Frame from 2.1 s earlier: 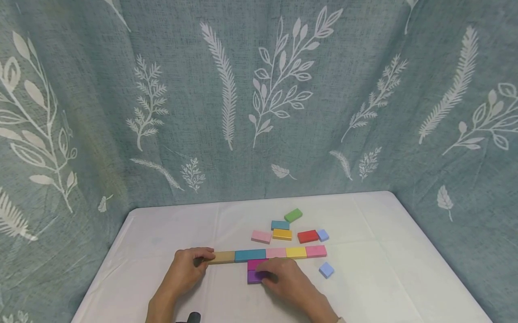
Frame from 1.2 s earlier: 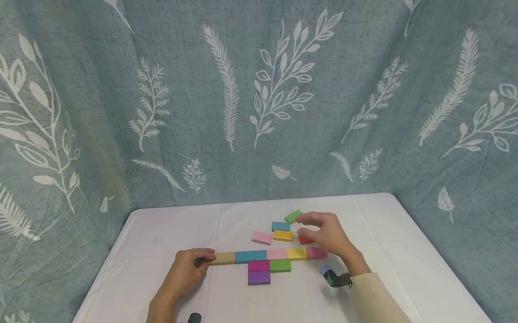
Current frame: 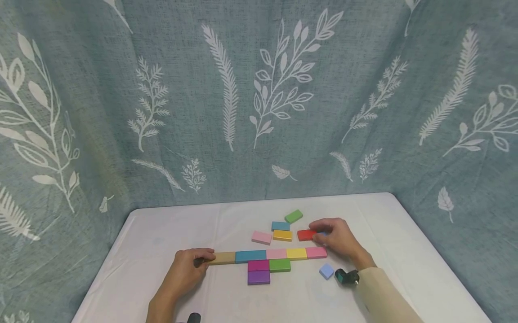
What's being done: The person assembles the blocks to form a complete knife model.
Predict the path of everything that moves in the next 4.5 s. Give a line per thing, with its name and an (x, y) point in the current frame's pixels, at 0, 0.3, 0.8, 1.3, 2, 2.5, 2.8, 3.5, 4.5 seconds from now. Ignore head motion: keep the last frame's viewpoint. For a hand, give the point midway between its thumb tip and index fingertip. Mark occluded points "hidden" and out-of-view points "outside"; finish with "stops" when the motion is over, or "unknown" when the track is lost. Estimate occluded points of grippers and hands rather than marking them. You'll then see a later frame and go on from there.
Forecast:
red rectangular block: (307, 235) (309, 230) (299, 247) (283, 271) (281, 276) stops
right hand: (300, 230) (302, 226) (293, 243) (276, 265) (272, 272) (271, 271) (270, 271) (272, 269) (282, 230)

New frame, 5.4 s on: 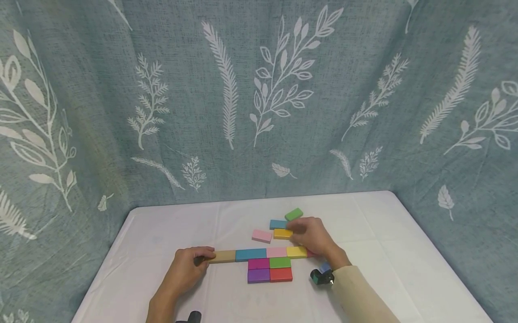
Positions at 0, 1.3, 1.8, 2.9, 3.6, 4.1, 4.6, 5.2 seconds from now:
golden yellow rectangular block: (283, 233) (275, 266) (256, 284) (256, 288) (256, 288) (256, 288) (260, 287) (260, 287)
right hand: (277, 230) (271, 261) (251, 278) (245, 283) (247, 284) (246, 283) (265, 243) (287, 208)

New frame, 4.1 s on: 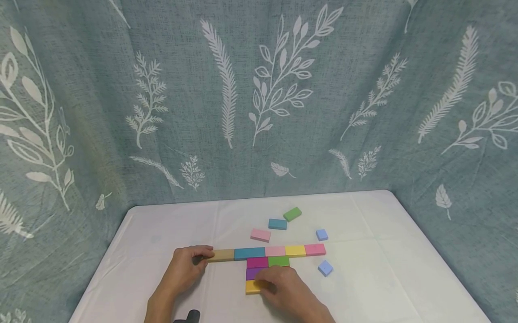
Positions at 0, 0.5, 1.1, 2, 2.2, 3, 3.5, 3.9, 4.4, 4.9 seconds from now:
green rectangular block: (292, 214) (292, 214) (292, 214) (292, 214) (292, 213) (292, 214) (293, 215) (302, 216) (315, 235) (305, 260)
right hand: (245, 282) (264, 242) (286, 207) (287, 204) (286, 205) (286, 210) (286, 211) (296, 212) (309, 232) (299, 255)

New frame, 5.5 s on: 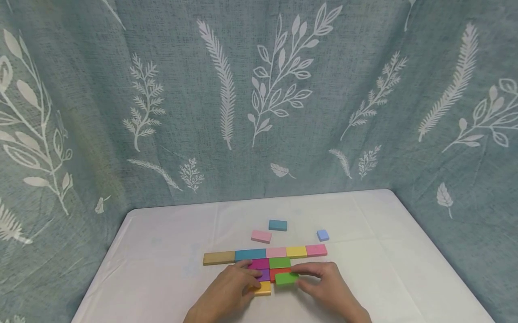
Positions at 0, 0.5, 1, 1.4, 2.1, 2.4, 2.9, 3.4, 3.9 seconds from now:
right hand: (281, 273) (275, 278) (273, 281) (272, 282) (280, 257) (285, 237) (282, 215) (280, 214) (274, 219)

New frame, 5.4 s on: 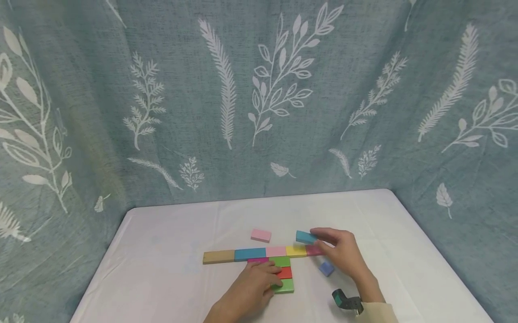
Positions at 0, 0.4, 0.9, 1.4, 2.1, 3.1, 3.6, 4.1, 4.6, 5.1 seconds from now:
short teal rectangular block: (306, 238) (317, 249) (305, 258) (300, 260) stops
right hand: (301, 235) (310, 245) (298, 252) (293, 256) (291, 256) (275, 228) (260, 224) (255, 229) (255, 232) (264, 232)

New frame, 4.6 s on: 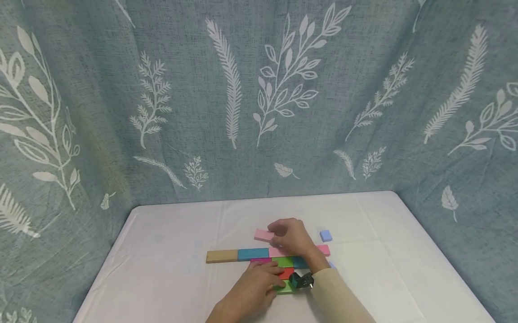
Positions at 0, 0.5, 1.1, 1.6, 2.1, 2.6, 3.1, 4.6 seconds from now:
light pink rectangular block: (264, 235) (272, 237) (315, 256) (319, 266) (308, 272) stops
right hand: (258, 232) (268, 232) (309, 250) (313, 260) (302, 266) (299, 266) (299, 267) (320, 267)

